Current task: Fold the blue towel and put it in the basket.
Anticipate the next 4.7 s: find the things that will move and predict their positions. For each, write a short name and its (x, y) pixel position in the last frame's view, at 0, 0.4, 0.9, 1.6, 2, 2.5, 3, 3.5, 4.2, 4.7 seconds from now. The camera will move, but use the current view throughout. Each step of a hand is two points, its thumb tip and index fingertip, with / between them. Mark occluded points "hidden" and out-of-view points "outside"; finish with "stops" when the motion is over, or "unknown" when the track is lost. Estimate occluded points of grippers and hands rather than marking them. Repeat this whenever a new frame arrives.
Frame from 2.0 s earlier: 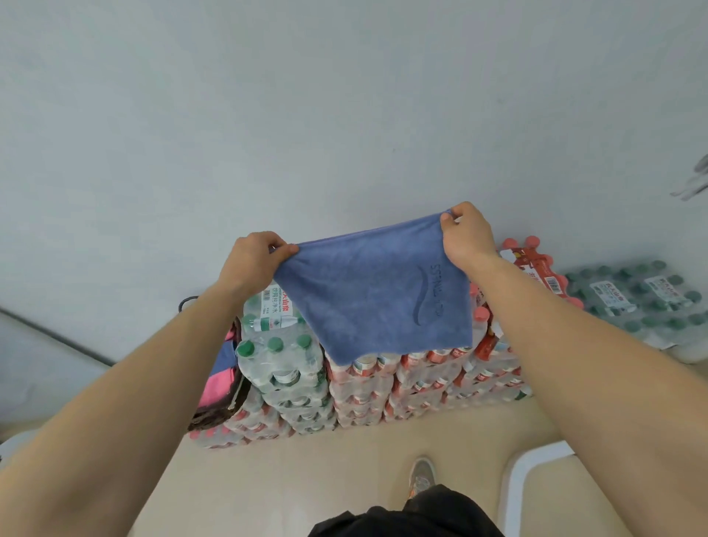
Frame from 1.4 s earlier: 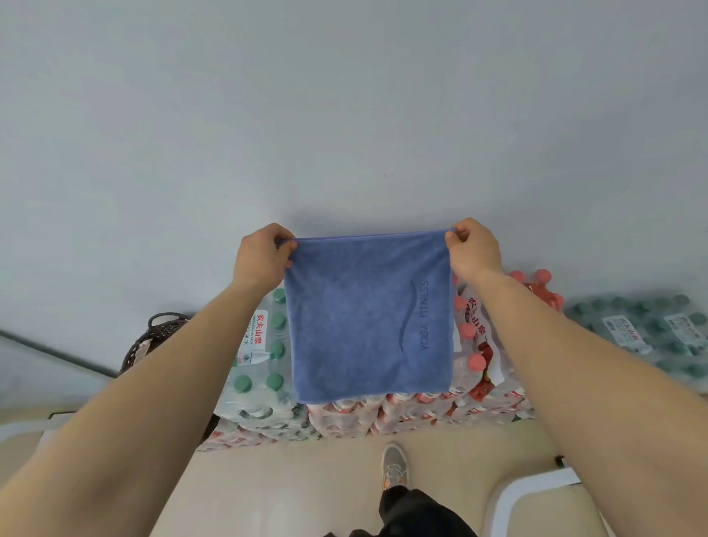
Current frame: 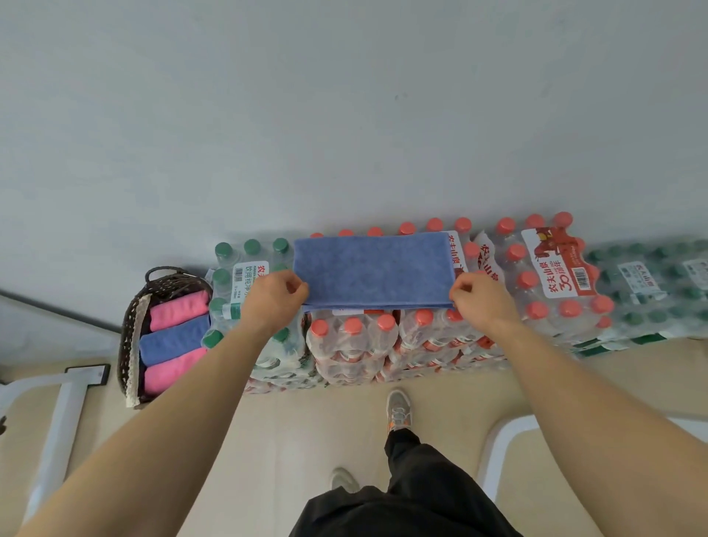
blue towel: (374, 271) (374, 271) (379, 271) (385, 272) (383, 275) (400, 270) (397, 267) (396, 268) (312, 272) (306, 261)
left hand: (303, 285)/(302, 293) (325, 278)/(321, 275) (371, 269)/(361, 242) (361, 245)/(351, 232) (363, 248)/(357, 236) (370, 245)/(351, 237) (331, 249)/(323, 255) (329, 259)/(320, 269) (241, 244)/(230, 249) (283, 214)/(274, 219)
right hand: (458, 292)/(451, 302) (440, 280)/(438, 282) (394, 270)/(403, 241) (421, 254)/(429, 235) (435, 244)/(434, 243) (451, 236)/(453, 221) (347, 274)/(350, 240) (343, 271)/(347, 243) (307, 291)/(305, 257) (301, 299)/(291, 272)

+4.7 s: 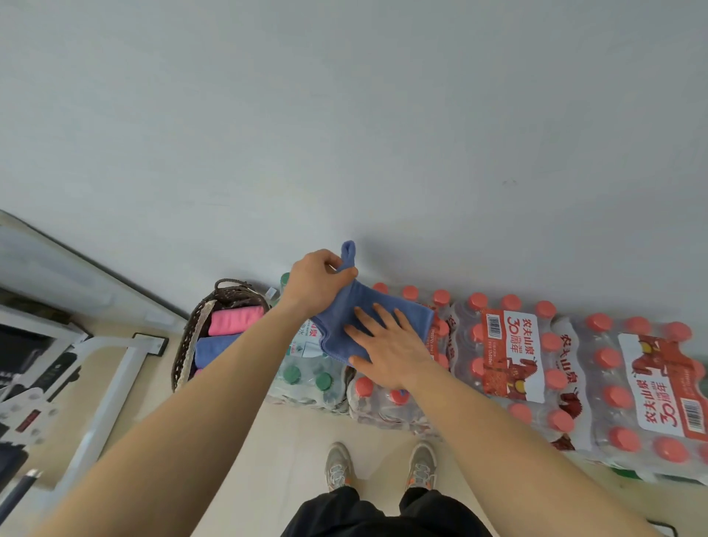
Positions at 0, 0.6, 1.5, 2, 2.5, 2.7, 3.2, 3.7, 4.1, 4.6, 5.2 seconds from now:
blue towel: (365, 316) (388, 337) (391, 335) (391, 335) (384, 333) (383, 330) (382, 328) (378, 322) (372, 313) (379, 315) (399, 324)
left hand: (353, 268)/(343, 270) (414, 324)/(408, 333) (391, 331)/(385, 300) (378, 315)/(376, 293) (369, 303)/(355, 295) (371, 299)/(358, 301) (375, 329)/(359, 294) (371, 311)/(360, 293) (369, 296)/(361, 284) (366, 301)/(367, 287) (390, 361)/(390, 327)
right hand: (352, 354)/(347, 321) (433, 364)/(422, 326) (396, 343)/(413, 307) (394, 335)/(408, 299) (373, 359)/(381, 315) (383, 368)/(375, 328) (386, 371)/(374, 332) (394, 317)/(391, 317) (381, 334)/(369, 311) (404, 337)/(395, 319) (429, 336)/(413, 336)

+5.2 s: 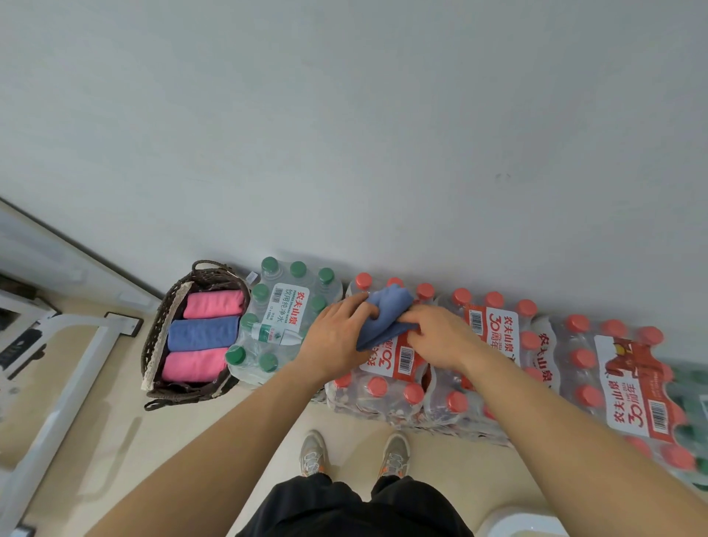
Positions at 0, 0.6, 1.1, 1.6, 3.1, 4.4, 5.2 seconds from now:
blue towel: (382, 316) (372, 322) (372, 322) (382, 318) (243, 354) (199, 341) (196, 349)
left hand: (370, 352)/(372, 318) (364, 342)/(365, 304) (373, 325)/(370, 298) (368, 306)/(361, 306) (217, 336)/(205, 351) (178, 343)/(180, 335) (178, 349)/(183, 323)
right hand: (411, 329)/(395, 328) (375, 318)/(372, 286) (378, 325)/(379, 288) (376, 282)/(381, 299) (241, 310)/(256, 325) (205, 335)/(206, 323) (209, 354)/(200, 321)

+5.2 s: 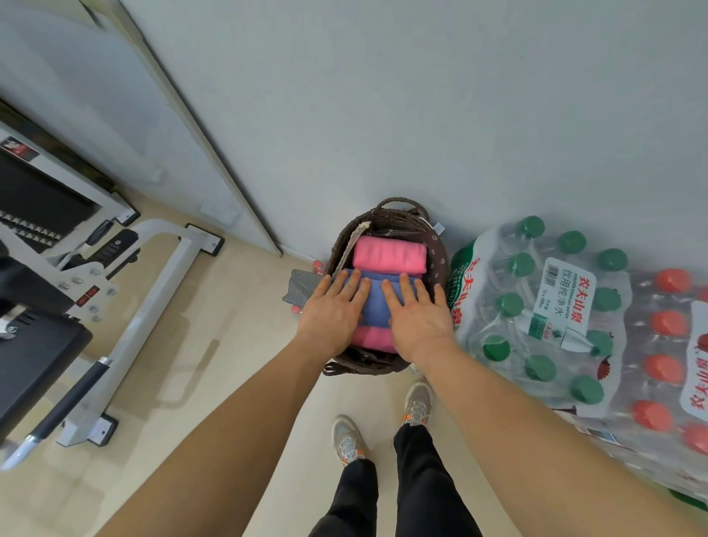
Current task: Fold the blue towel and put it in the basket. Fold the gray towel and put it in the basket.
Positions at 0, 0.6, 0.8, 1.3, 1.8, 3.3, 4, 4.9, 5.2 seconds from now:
left hand: (360, 307)/(364, 274) (289, 319)/(279, 302) (219, 373)/(208, 350) outside outside unknown
right hand: (396, 320)/(386, 277) (364, 311)/(347, 263) (293, 340)/(279, 297) outside outside unknown

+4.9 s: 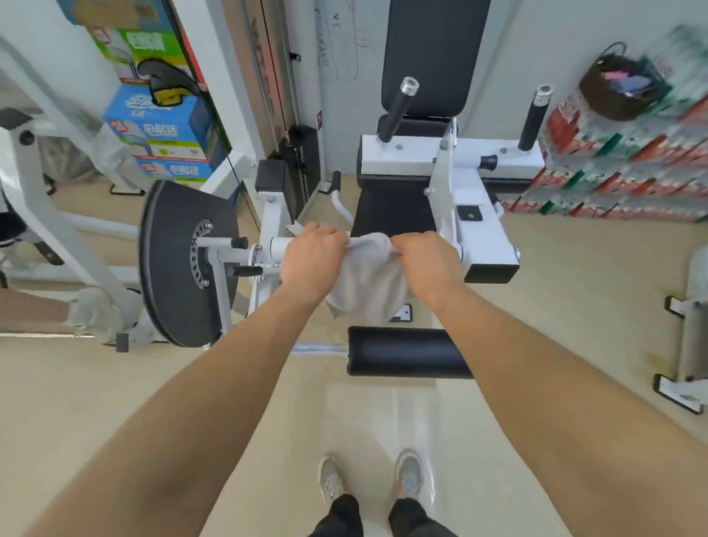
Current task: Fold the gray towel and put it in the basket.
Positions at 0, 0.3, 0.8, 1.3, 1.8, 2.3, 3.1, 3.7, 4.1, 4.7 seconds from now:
gray towel: (365, 275) (420, 279) (658, 424) outside outside outside outside outside outside outside
left hand: (340, 249)/(339, 249) (404, 274)/(398, 278) (695, 367)/(678, 363) outside outside outside outside outside outside outside/(705, 6)
right hand: (411, 260)/(401, 256) (443, 296)/(431, 295) outside outside outside outside outside outside outside outside

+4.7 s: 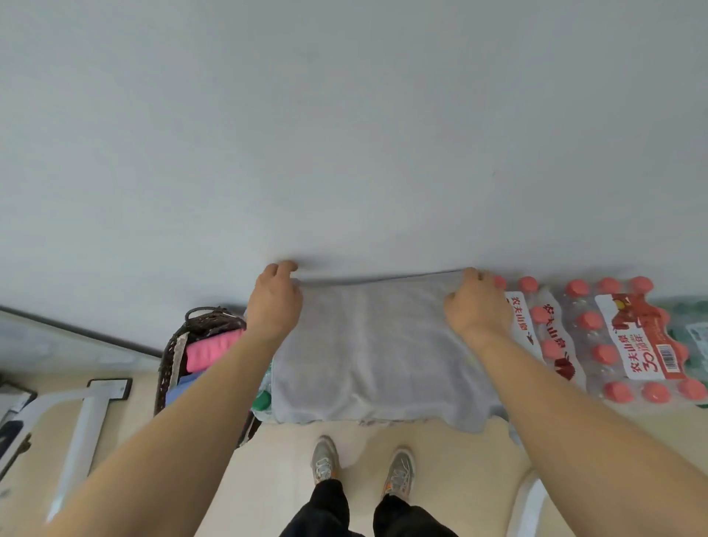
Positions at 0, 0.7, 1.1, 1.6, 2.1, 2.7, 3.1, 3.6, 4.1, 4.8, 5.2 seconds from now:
gray towel: (382, 349) (396, 347) (396, 347) (387, 349) (438, 343) (420, 353) (420, 353) (384, 354) (371, 354) (342, 357) (323, 365)
left hand: (286, 290)/(292, 271) (272, 350)/(262, 321) (326, 329)/(323, 299) (490, 359)/(504, 332) (497, 346)/(510, 305) (457, 339)/(460, 304) (284, 327)/(283, 309) (267, 310)/(281, 291) (251, 293)/(265, 296) (229, 286)/(248, 281) (220, 287)/(233, 286)
right hand: (461, 295)/(469, 282) (290, 358)/(297, 321) (365, 343)/(376, 308) (525, 359)/(526, 354) (594, 275)/(594, 289) (494, 314)/(495, 298) (330, 347)/(327, 342) (260, 383)/(275, 377) (257, 366)/(287, 364) (244, 409)/(248, 391) (229, 421)/(221, 406)

